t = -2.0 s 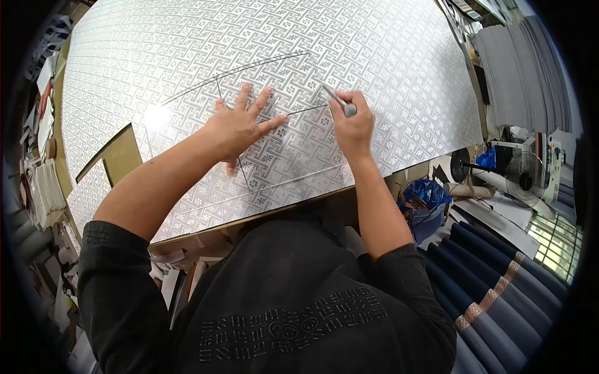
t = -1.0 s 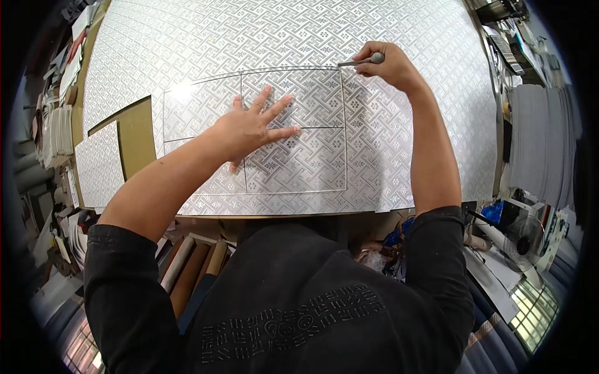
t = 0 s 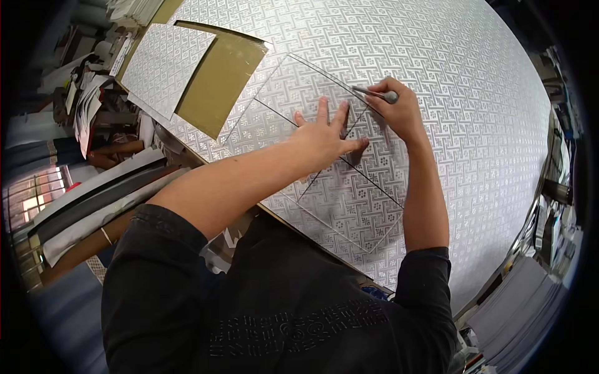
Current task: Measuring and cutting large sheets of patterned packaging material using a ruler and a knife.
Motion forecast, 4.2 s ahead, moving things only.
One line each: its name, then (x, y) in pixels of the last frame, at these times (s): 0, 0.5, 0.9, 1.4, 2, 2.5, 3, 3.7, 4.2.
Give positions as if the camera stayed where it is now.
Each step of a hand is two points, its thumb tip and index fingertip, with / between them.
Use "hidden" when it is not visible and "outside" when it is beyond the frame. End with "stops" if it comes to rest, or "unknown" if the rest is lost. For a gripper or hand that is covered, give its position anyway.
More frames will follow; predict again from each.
grey-handled cutting knife: (376, 93) (315, 51) (311, 35) (273, 65) (343, 77) (384, 269) (390, 260) (384, 259) (320, 218)
left hand: (308, 165)/(363, 142) (339, 156)/(366, 146) (347, 157)/(372, 144) (351, 161)/(375, 144) (349, 152)/(373, 136) (306, 160)/(371, 132) (297, 151)/(365, 124) (296, 147)/(363, 123) (298, 153)/(361, 118)
right hand: (366, 95)/(368, 90) (309, 58)/(310, 53) (307, 42)/(305, 37) (273, 73)/(268, 70) (338, 86)/(339, 78) (384, 267)/(388, 261) (382, 258)/(386, 255) (377, 258)/(378, 253) (314, 220)/(316, 213)

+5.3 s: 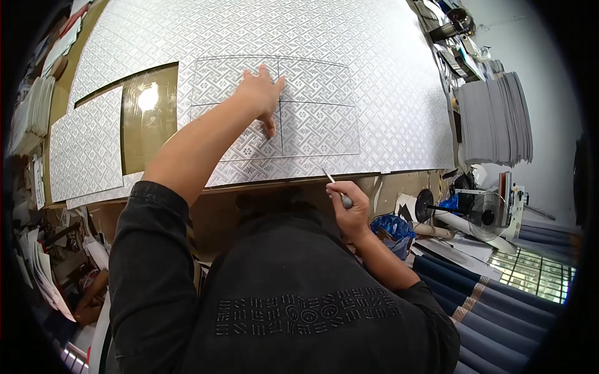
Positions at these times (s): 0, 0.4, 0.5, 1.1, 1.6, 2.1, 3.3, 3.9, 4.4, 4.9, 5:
grey-handled cutting knife: (337, 188) (361, 180) (370, 174) (404, 128) (416, 121) (401, 126) (408, 127) (407, 127) (402, 126) (440, 147) (439, 147)
clear rectangular template with cross lines: (280, 102) (280, 102) (280, 102) (380, 118) (402, 114) (396, 114) (393, 112) (397, 110) (415, 114) (403, 114) (403, 116)
rectangular piece of silver patterned sheet: (280, 105) (280, 105) (280, 105) (280, 105) (280, 105) (280, 105) (246, 99) (95, 147) (100, 140) stops
left hand: (268, 138)/(281, 76) (257, 137)/(274, 78) (253, 137)/(272, 78) (367, 148)/(373, 110) (217, 123)/(189, 117) (225, 110)/(195, 107) (210, 98)/(196, 101) (104, 120)/(84, 113) (350, 144)/(346, 114) (356, 153)/(350, 125) (358, 157)/(353, 129)
right hand: (328, 191)/(329, 186) (355, 179)/(356, 175) (366, 173)/(366, 167) (393, 136)/(397, 128) (404, 126)/(408, 119) (386, 127)/(394, 116) (394, 127)/(400, 121) (394, 128)/(401, 121) (390, 129)/(399, 123) (424, 154)/(434, 144) (423, 155)/(434, 145)

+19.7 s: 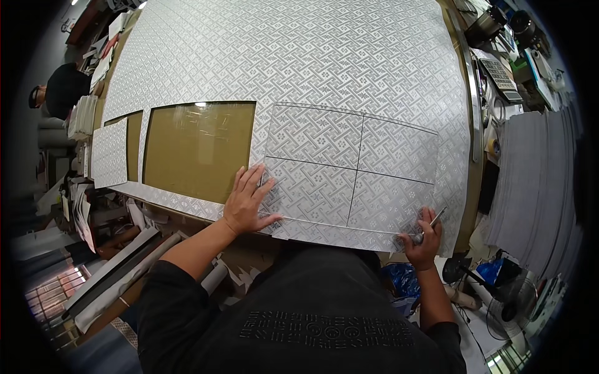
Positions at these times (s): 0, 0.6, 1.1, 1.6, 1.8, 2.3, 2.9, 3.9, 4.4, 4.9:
grey-handled cutting knife: (431, 223) (430, 223) (428, 222) (431, 224) (431, 224) (434, 219) (428, 217) (429, 250) (430, 245) (430, 235)
right hand: (400, 233)/(419, 221) (399, 235)/(418, 222) (397, 235)/(416, 224) (399, 235)/(418, 223) (401, 234)/(419, 222) (405, 229)/(422, 217) (399, 230)/(415, 218) (426, 249)/(429, 243) (426, 242)/(430, 240) (427, 229)/(433, 228)

